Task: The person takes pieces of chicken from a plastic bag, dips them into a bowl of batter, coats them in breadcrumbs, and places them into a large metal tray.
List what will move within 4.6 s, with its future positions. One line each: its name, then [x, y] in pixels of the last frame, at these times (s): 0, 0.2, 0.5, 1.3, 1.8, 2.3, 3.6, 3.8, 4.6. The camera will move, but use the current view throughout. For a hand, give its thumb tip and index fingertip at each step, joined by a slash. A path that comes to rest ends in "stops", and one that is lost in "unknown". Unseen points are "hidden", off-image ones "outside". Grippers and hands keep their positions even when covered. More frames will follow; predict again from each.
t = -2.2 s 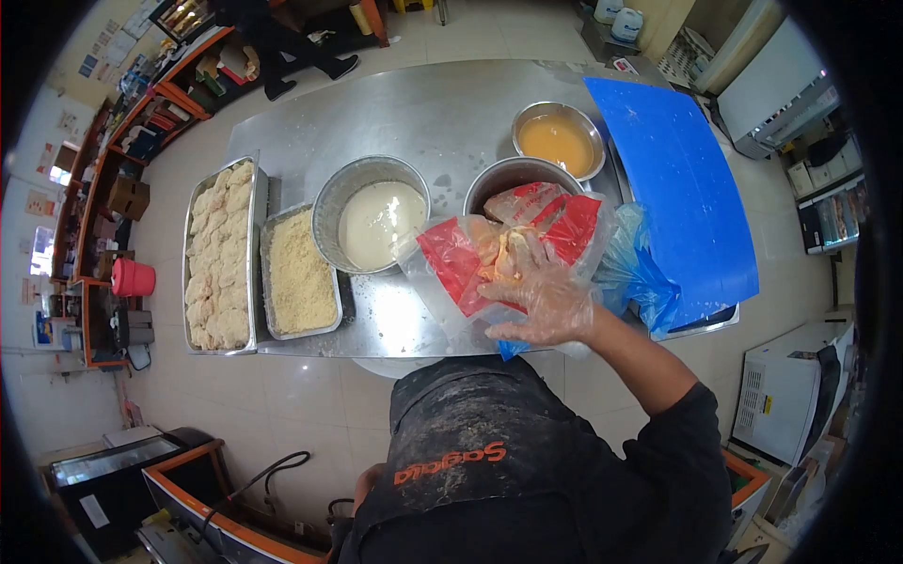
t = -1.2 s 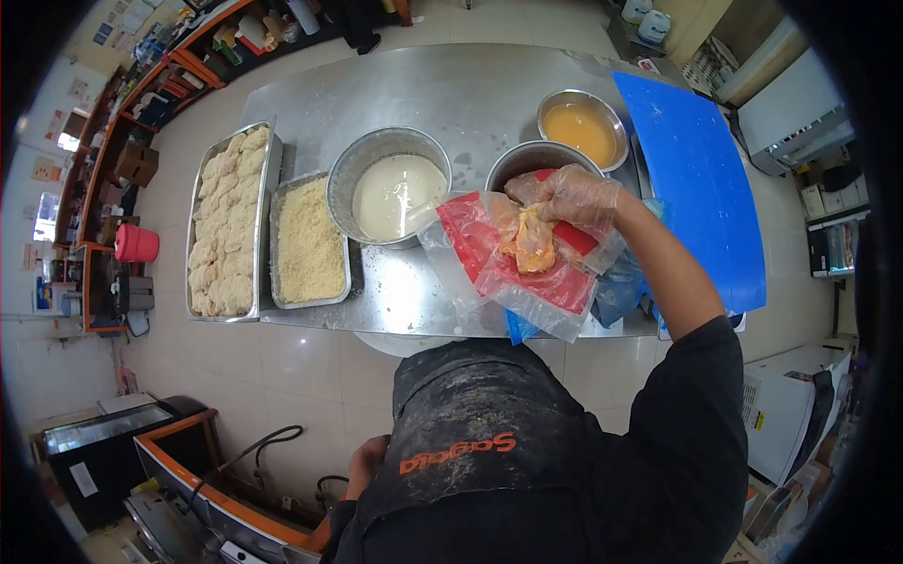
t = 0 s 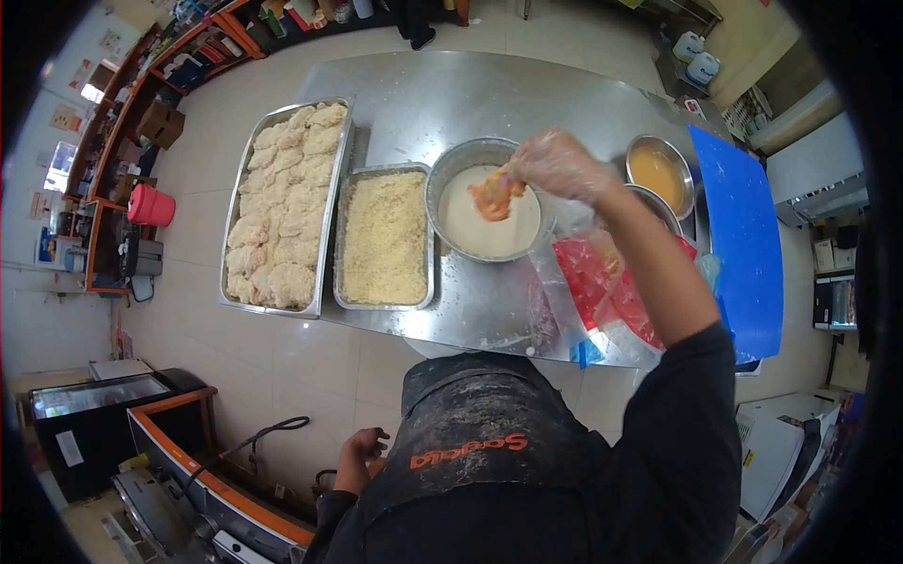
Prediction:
raw chicken piece: [494, 195] [478, 205] [479, 202] [470, 182] [470, 201] [367, 215] [359, 247] [361, 249] [379, 248]
left hand: [385, 436]/[387, 439] [368, 437]/[372, 442] [372, 443]/[376, 448] [341, 366]/[339, 368] [352, 305]/[368, 317] [339, 313]/[359, 320] [334, 313]/[352, 318] stops
right hand: [518, 174]/[522, 176] [507, 201]/[515, 197] [499, 185]/[506, 181] [478, 167]/[500, 167] [484, 178]/[501, 173] [378, 202]/[391, 196] [341, 278]/[339, 239] [344, 266]/[352, 219] [389, 240]/[381, 226]

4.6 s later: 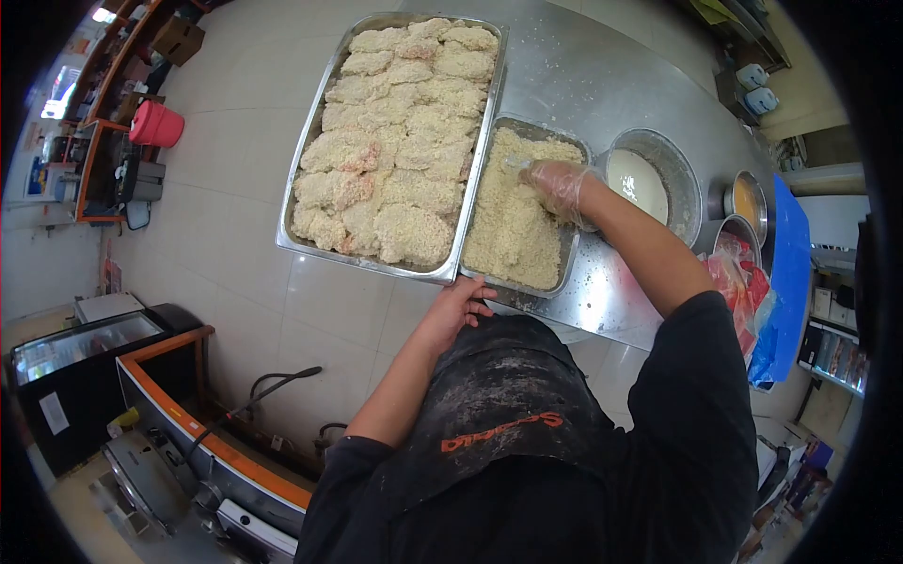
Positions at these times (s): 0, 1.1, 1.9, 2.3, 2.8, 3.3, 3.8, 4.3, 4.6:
raw chicken piece: [522, 209] [520, 194] [534, 200] [532, 185] [522, 199] [522, 199] [522, 199] [520, 199] [515, 204]
left hand: [478, 277]/[484, 287] [477, 281]/[485, 289] [486, 282]/[492, 289] [454, 296]/[460, 299] [444, 309]/[446, 305] [445, 308]/[447, 305] [445, 314]/[445, 310] [441, 317]/[440, 315] [437, 315]/[437, 315]
right hand: [542, 204]/[528, 184] [488, 173]/[501, 169] [536, 222]/[540, 203] [543, 202]/[548, 185] [515, 260]/[546, 235] [522, 207]/[544, 178] [528, 219]/[540, 186] [486, 221]/[514, 171] [497, 218]/[513, 175]

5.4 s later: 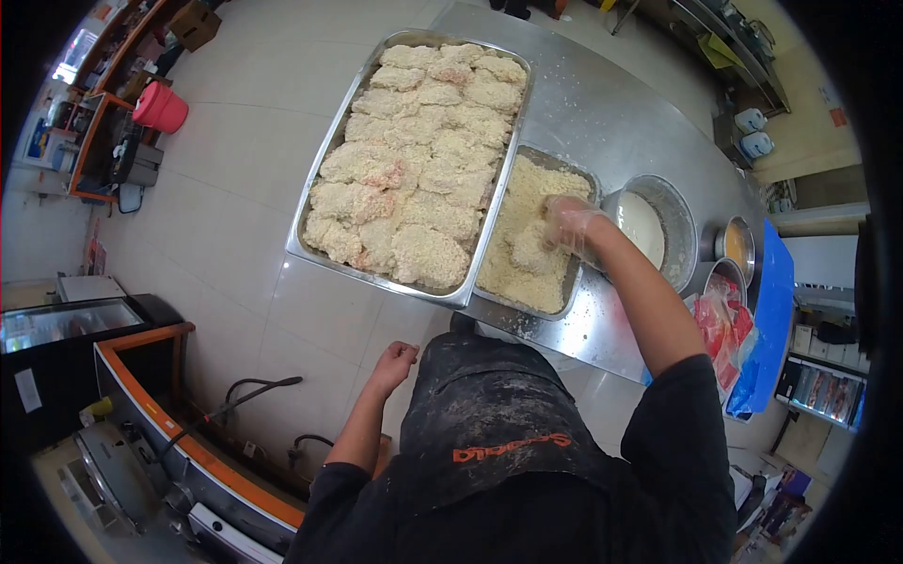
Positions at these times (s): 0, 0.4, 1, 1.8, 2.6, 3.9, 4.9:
raw chicken piece: [535, 245] [529, 194] [381, 126] [390, 102] stops
raw chicken piece: hidden hidden hidden hidden [701, 277] [757, 319] [730, 324]
red and clear plastic bag: [720, 327] [720, 327] [720, 327] [720, 327] [682, 331] [722, 335] [722, 335]
left hand: [416, 349]/[413, 354] [405, 380]/[395, 387] [387, 409]/[386, 424] [393, 432]/[388, 422] [485, 443]/[473, 438] [508, 433]/[487, 435] [501, 429]/[490, 430]
right hand: [551, 243]/[548, 219] [525, 195]/[534, 182] [378, 132]/[401, 113] [580, 231]/[575, 178] [713, 287]/[709, 285] [759, 312]/[757, 309] [725, 326]/[729, 313]

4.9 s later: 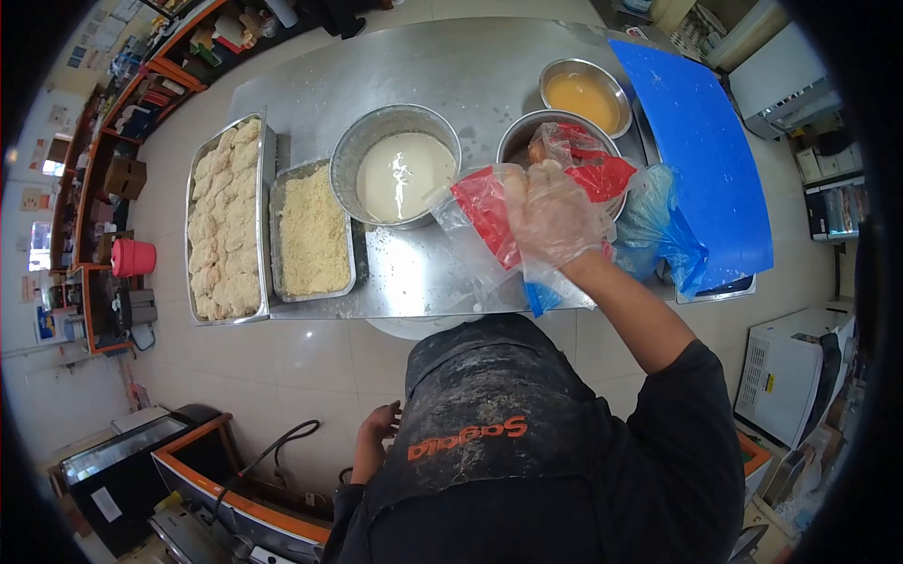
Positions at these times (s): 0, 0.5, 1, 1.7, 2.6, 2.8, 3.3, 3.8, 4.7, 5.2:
raw chicken piece: [533, 186] [541, 203] [537, 175] [407, 89] [345, 165] [402, 153] [347, 144] [271, 245] [298, 240] [304, 234]
left hand: [401, 406]/[403, 410] [395, 430]/[395, 425] [406, 437]/[404, 427] [363, 410]/[370, 409] [309, 398]/[317, 409] [309, 393]/[317, 403] [313, 391]/[321, 401] [315, 396]/[323, 405] [320, 401]/[328, 410] [333, 430]/[341, 434]
right hand: [516, 194]/[530, 173] [543, 181]/[542, 174] [540, 131]/[548, 142] [406, 71]/[435, 70] [351, 150]/[361, 151] [427, 153]/[436, 152] [348, 130]/[365, 137] [270, 205]/[276, 198] [303, 290]/[320, 247] [281, 255]/[280, 215]

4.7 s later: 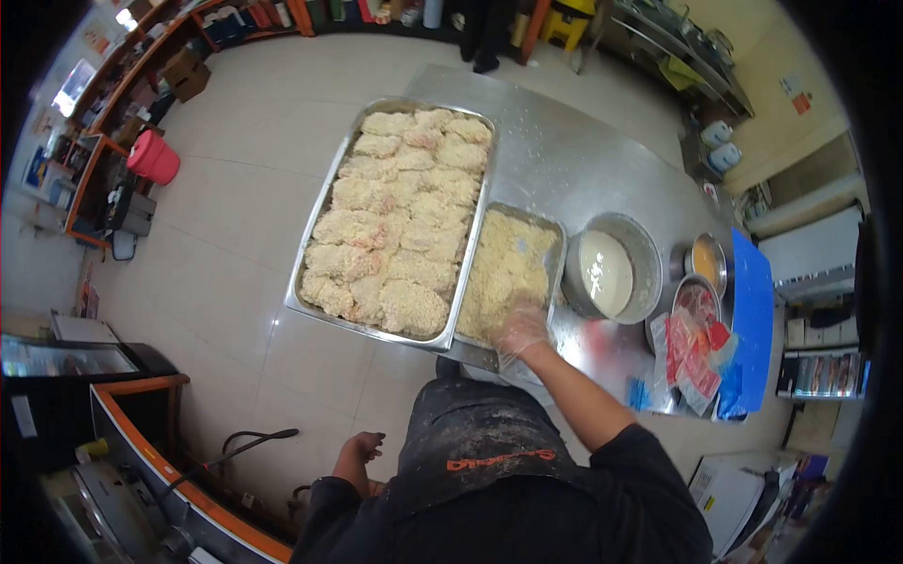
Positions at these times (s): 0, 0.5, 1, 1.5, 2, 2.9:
raw chicken piece: [501, 282] [498, 276] [503, 276] [511, 280] [511, 275] [512, 264]
left hand: [383, 435]/[382, 445] [386, 468]/[386, 473] [370, 470]/[373, 474] [292, 407]/[296, 415] [325, 442]/[330, 449] [336, 446]/[340, 452]
right hand: [488, 335]/[520, 300] [478, 288]/[490, 246] [494, 253]/[504, 237] [507, 317]/[525, 295] [484, 270]/[506, 245] [503, 230]/[513, 232]

